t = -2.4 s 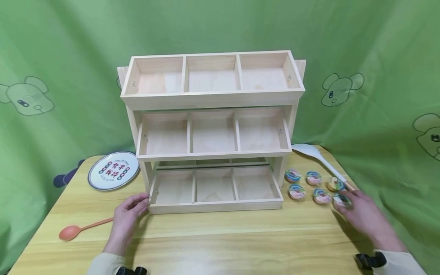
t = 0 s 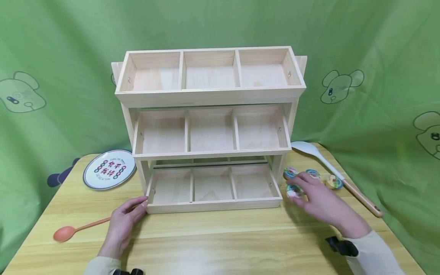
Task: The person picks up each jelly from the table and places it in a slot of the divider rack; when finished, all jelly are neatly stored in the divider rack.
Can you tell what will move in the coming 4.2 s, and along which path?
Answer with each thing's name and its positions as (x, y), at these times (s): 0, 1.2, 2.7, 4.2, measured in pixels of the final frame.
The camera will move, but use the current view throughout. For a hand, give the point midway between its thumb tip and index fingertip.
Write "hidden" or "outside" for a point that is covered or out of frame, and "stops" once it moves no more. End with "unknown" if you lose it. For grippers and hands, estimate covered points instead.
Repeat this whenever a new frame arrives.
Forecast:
small jelly cup with rainbow lid: (295, 190) (262, 185) (228, 184) (184, 188)
right hand: (297, 189) (265, 185) (233, 184) (192, 188)

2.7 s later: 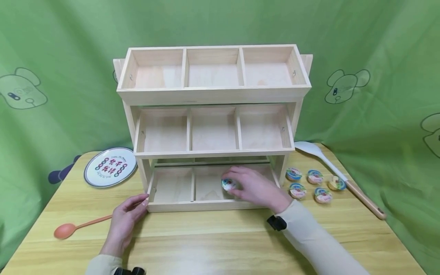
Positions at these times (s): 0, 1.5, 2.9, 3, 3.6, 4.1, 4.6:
small jelly cup with rainbow lid: (230, 184) (186, 187) (162, 191) stops
right hand: (235, 184) (193, 187) (172, 190) (171, 190) (172, 192) (182, 190) (192, 191)

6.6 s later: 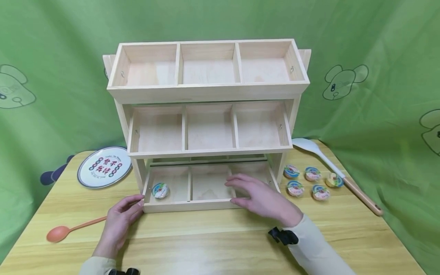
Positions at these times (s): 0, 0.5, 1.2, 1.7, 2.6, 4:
right hand: (239, 191) (252, 189) (279, 186) (299, 186) (319, 188) (324, 191)

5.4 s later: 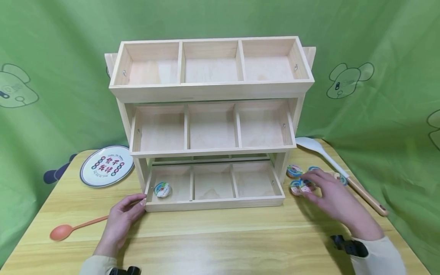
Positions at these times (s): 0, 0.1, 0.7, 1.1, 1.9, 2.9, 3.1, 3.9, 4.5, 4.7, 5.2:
small jelly cup with rainbow lid: (307, 186) (304, 185) (283, 181) (271, 180) (239, 179) (205, 178) (200, 179) (180, 179) (177, 182) stops
right hand: (310, 184) (309, 183) (288, 179) (276, 179) (244, 180) (211, 179) (207, 180) (188, 179) (186, 181) stops

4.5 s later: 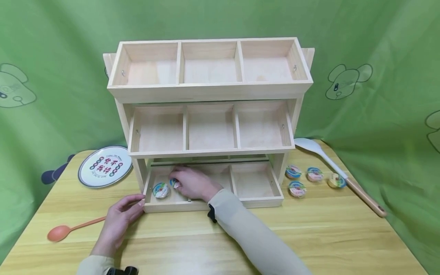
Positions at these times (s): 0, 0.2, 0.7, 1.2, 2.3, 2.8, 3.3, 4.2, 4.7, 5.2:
right hand: (185, 182) (184, 183) (184, 183) (192, 181) (224, 184) (240, 182) (254, 185) (277, 182) (291, 181) (301, 186)

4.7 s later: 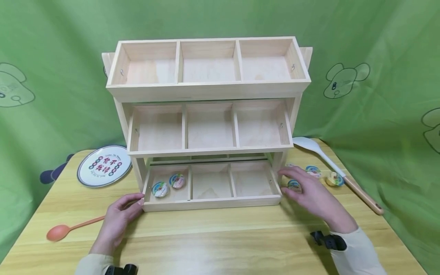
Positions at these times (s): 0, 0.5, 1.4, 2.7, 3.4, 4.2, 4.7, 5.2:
small jelly cup with rainbow lid: (294, 186) (294, 186) (295, 189) (298, 187) (281, 183) (255, 181) (240, 180) (225, 180)
right hand: (289, 180) (300, 184) (301, 188) (301, 185) (286, 184) (262, 180) (246, 179) (232, 181)

